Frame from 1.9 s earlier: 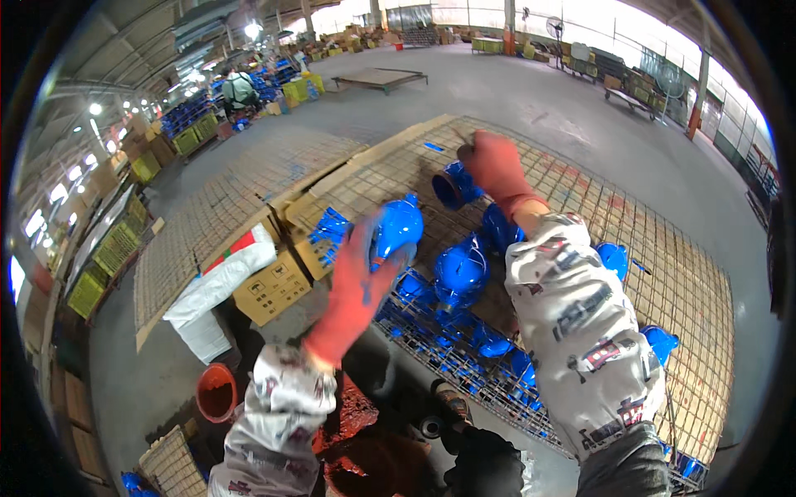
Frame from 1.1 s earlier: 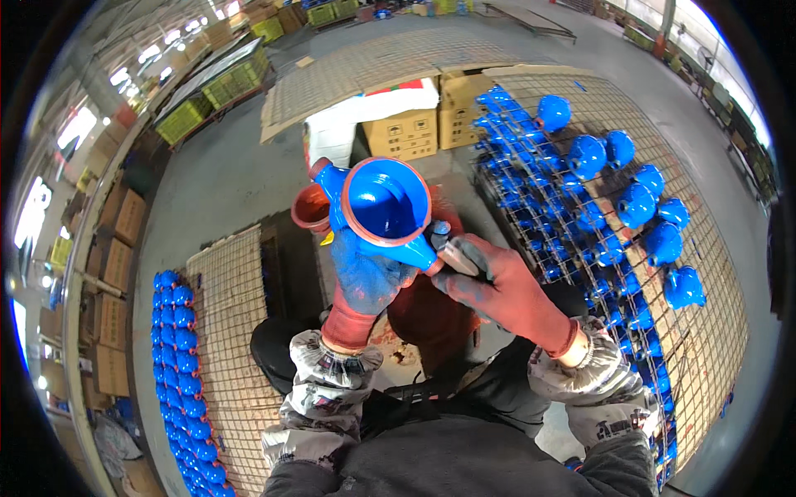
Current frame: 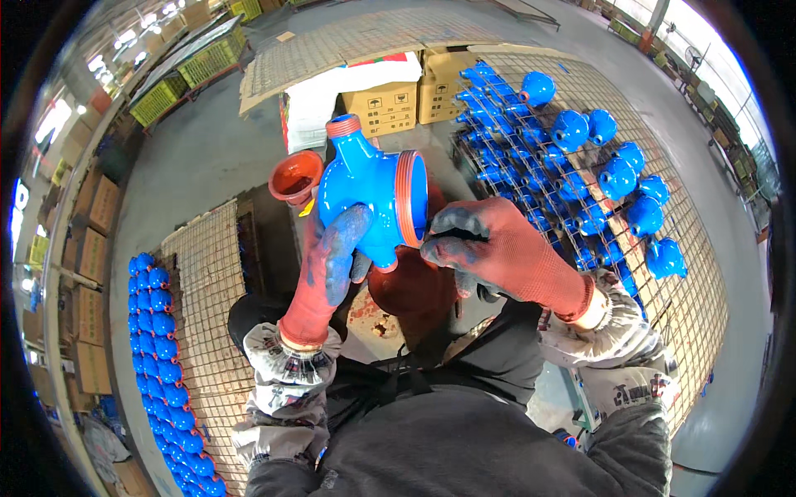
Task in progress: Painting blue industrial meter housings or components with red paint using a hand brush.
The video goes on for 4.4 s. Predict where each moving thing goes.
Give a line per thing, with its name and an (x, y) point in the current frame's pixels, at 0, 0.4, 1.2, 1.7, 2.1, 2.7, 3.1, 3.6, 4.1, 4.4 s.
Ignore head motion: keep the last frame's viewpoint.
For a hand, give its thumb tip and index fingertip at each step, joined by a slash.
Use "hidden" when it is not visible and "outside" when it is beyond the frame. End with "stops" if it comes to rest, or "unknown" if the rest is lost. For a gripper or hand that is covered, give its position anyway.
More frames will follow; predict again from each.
blue meter housing with red threads: (369, 195) (381, 209) (346, 223) (570, 159) (590, 161) stops
blue meter housing: (570, 129) (570, 129) (570, 129) (570, 129) (570, 129) (570, 120) (507, 117) (527, 186) (549, 202) (563, 221)
small scraper knife: (435, 242) (424, 259) (588, 233) hidden hidden hidden hidden (588, 201) (587, 220) (586, 237)
left hand: (354, 207)/(373, 202) (347, 203)/(382, 218) (300, 213)/(372, 207) (573, 173)/(560, 128) (581, 179)/(590, 134) (577, 138)/(568, 105) (475, 82)/(500, 89) (502, 178)/(525, 137) (526, 230)/(535, 145) (530, 264)/(560, 171)
right hand: (434, 253)/(431, 251) (432, 263)/(424, 258) (585, 243)/(588, 225) (622, 296)/(635, 282) (619, 303)/(634, 288) (615, 308)/(631, 290) (629, 298)/(637, 283) (606, 231)/(592, 204) (603, 247)/(590, 225) (601, 258)/(588, 237)

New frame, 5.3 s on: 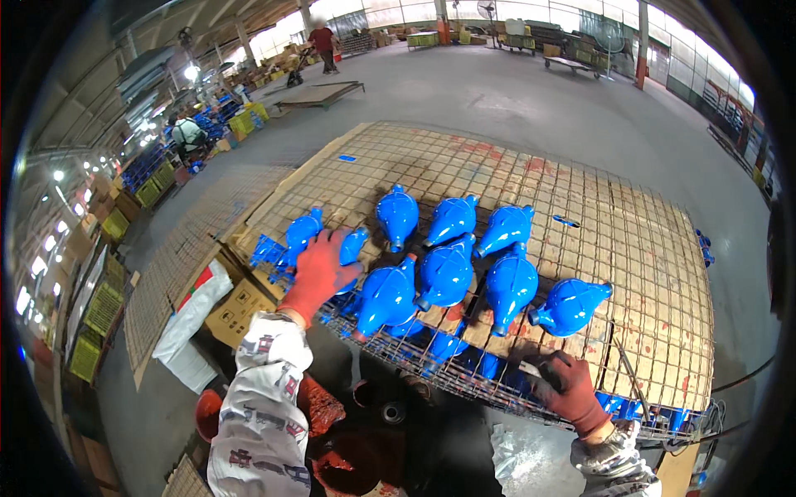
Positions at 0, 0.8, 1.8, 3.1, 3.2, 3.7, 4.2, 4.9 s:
blue meter housing: (348, 250) (336, 264) stops
blue meter housing: (397, 215) (349, 193) outside (248, 421) (170, 418) (161, 469) (139, 469) (155, 487)
small scraper knife: (539, 372) (535, 375) outside (570, 366) (557, 376) hidden hidden hidden
left hand: (359, 267)/(346, 227) (372, 226)/(334, 173) outside/(191, 423) (204, 408)/(236, 356) (146, 410)/(170, 351) (141, 480)/(152, 436) (125, 482)/(134, 441) outside/(145, 475)
right hand: (533, 391)/(543, 368) (531, 397)/(540, 375) outside (568, 382)/(575, 362) (553, 391)/(560, 369) (549, 354)/(553, 342) (412, 432)/(390, 419) (294, 474)/(282, 467)

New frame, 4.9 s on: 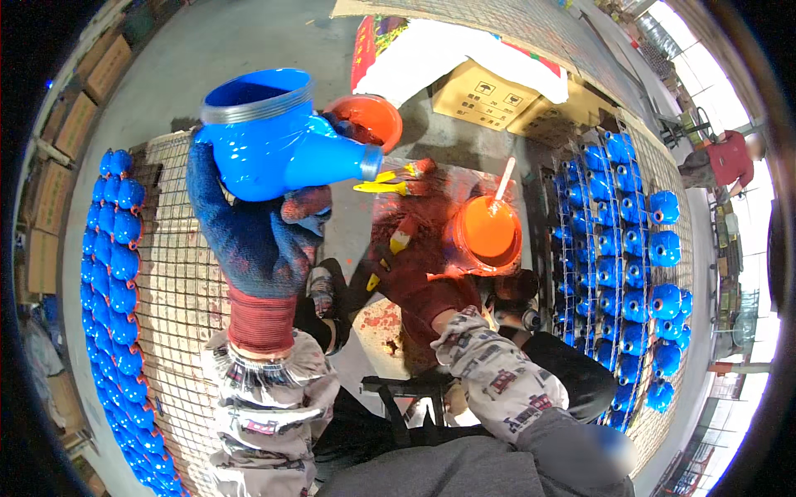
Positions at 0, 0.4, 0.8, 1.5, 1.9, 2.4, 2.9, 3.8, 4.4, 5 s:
blue meter housing: (267, 140) (304, 136) (358, 181) (416, 183) (466, 223) (546, 347) (534, 329) (529, 267) (524, 266) (522, 259)
yellow-handled paintbrush: (393, 248) (398, 235) (545, 264) (520, 254) (564, 244) (617, 263) (634, 334) (591, 336) (615, 268) (596, 308)
left hand: (198, 144)/(271, 101) (236, 130)/(310, 99) (289, 180)/(349, 154) (385, 191)/(415, 179) (486, 282)/(455, 200) (529, 347)/(542, 293) (531, 342)/(528, 278) (499, 239)/(522, 242) (496, 242)/(525, 252) (504, 236)/(510, 237)
right hand: (383, 267)/(378, 249) (401, 239)/(400, 220) (543, 264)/(541, 252) (517, 264)/(520, 247) (575, 250)/(564, 235) (625, 261)/(609, 252) (643, 329)/(642, 301) (580, 352)/(605, 319) (639, 274)/(621, 252) (590, 311)/(619, 291)

